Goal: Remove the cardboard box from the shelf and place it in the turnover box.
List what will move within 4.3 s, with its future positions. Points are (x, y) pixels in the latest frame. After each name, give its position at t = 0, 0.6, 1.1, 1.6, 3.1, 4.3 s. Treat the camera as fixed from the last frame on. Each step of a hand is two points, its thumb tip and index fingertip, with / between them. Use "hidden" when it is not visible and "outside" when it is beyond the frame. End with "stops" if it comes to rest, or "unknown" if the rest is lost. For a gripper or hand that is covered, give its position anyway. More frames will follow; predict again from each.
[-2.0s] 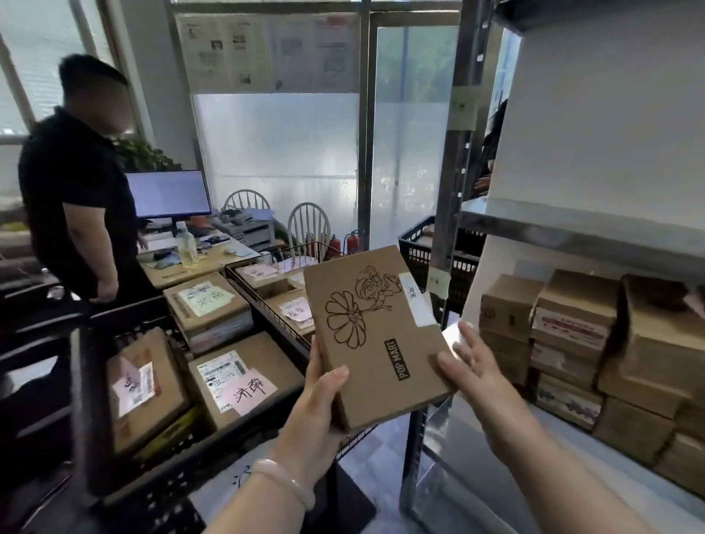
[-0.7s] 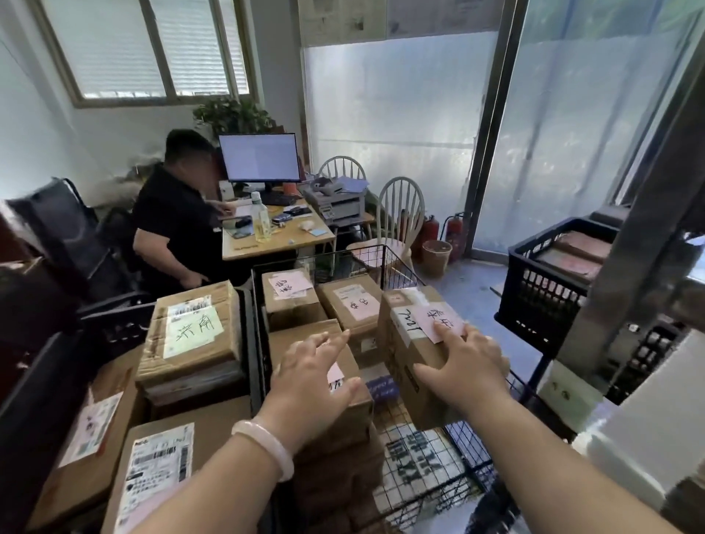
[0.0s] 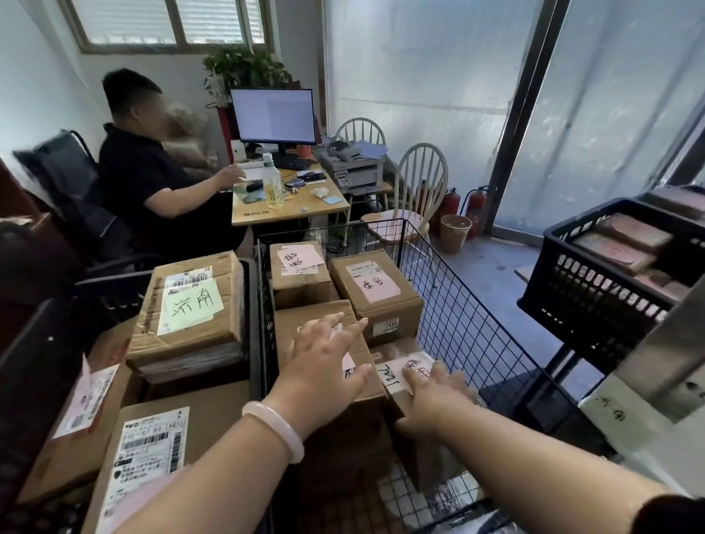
POP MART cardboard box with pink note: (419, 405) (423, 431) stops
left hand: (369, 360)/(363, 312) (385, 379)/(380, 322) (456, 524)/(461, 417) unknown
right hand: (395, 424)/(405, 366) (401, 406)/(409, 338) outside/(520, 445) unknown

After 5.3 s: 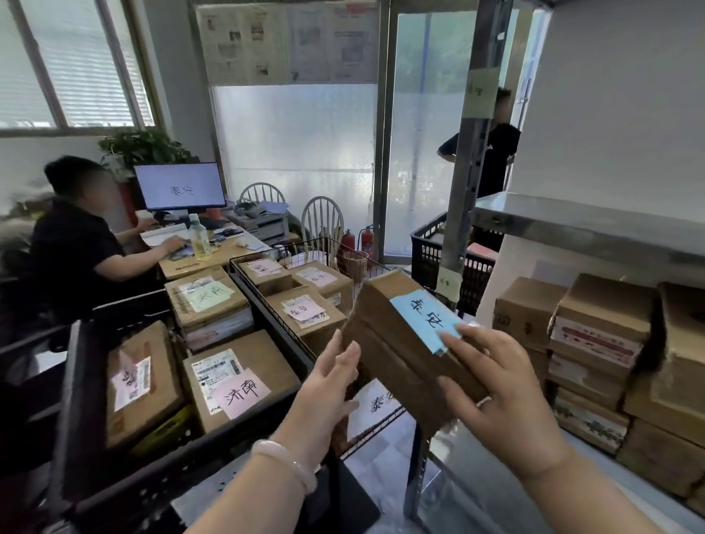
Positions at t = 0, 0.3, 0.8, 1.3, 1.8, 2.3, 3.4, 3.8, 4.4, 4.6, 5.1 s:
taped cardboard box with blue note: (413, 347) (392, 279) (381, 292) (374, 312) (379, 318) stops
left hand: (361, 342)/(343, 325) (340, 318)/(322, 290) (347, 287)/(335, 264) (354, 280)/(343, 260) (361, 292)/(351, 268) (427, 324)/(420, 282) outside outside outside outside outside
right hand: (440, 380)/(441, 333) (406, 294)/(411, 264) (380, 286)/(379, 271) (384, 317)/(369, 293) (377, 311)/(372, 288) (435, 338)/(455, 291) outside outside outside outside outside

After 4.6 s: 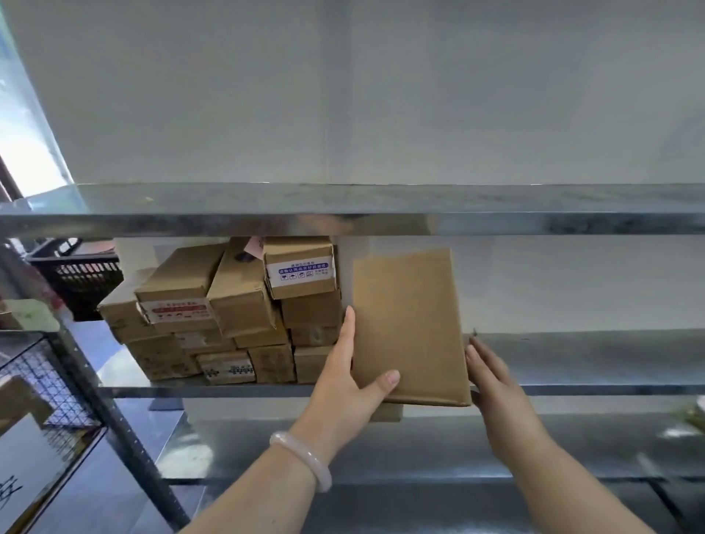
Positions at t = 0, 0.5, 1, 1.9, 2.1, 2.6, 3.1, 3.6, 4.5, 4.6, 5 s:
cardboard box with green note: (409, 328) (285, 385) (121, 413) outside outside hidden outside outside outside stops
left hand: (395, 373)/(347, 306) (262, 428)/(236, 364) outside/(13, 442) outside unknown
right hand: (465, 348)/(463, 335) (337, 389)/(335, 368) (132, 446)/(185, 385) outside outside outside outside outside outside outside (235, 377)/(256, 315)

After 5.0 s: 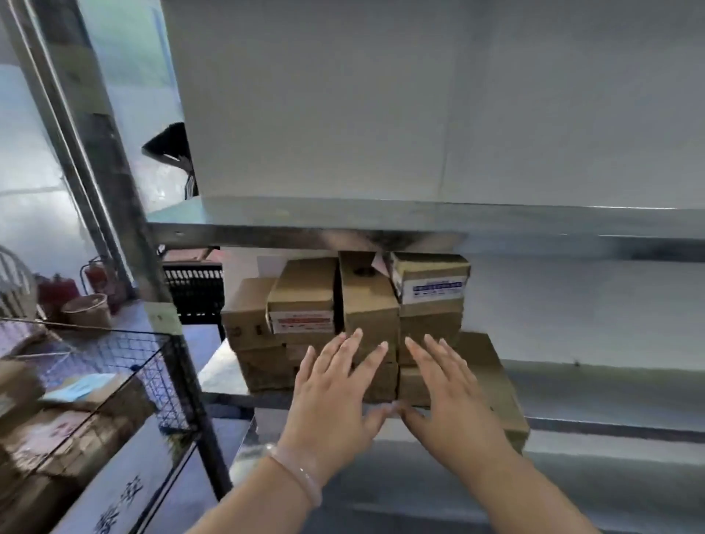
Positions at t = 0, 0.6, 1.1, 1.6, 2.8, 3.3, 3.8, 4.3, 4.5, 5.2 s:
long cardboard box with blue note and barcode: (492, 388) (477, 389) (495, 395) (530, 388) (136, 486) (14, 528) outside outside outside outside
left hand: (396, 400)/(384, 335) (452, 420)/(440, 369) (474, 435)/(460, 385) (589, 487)/(476, 387) outside/(7, 488) outside outside unknown
right hand: (392, 396)/(410, 332) (491, 403)/(522, 388) (518, 425)/(528, 417) (536, 505)/(609, 442) outside/(165, 436) outside/(39, 499) outside outside outside outside

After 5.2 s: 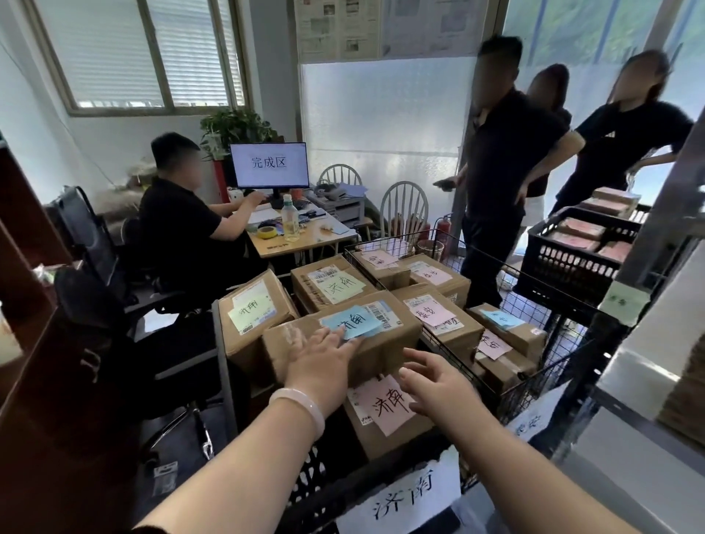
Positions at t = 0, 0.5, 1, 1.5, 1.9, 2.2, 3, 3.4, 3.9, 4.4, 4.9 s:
left hand: (338, 357)/(358, 324) (478, 389)/(484, 329) outside outside outside outside unknown
right hand: (399, 369)/(400, 348) (517, 422)/(552, 364) outside outside outside unknown

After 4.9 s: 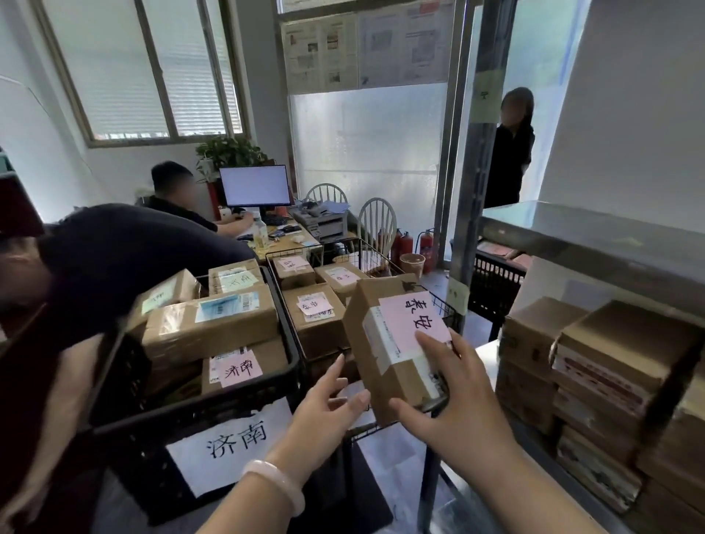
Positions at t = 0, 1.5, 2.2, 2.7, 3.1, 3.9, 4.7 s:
cardboard box with blue-printed tape and pink note: (399, 344) (338, 270) stops
left hand: (368, 386)/(344, 348) (314, 268)/(308, 244) (316, 268)/(309, 245) (382, 307)/(384, 270) (538, 412)/(559, 350) outside outside
right hand: (393, 409)/(417, 333) (323, 260)/(340, 244) (325, 268)/(334, 243) (378, 331)/(408, 289) (537, 434)/(627, 391) outside outside

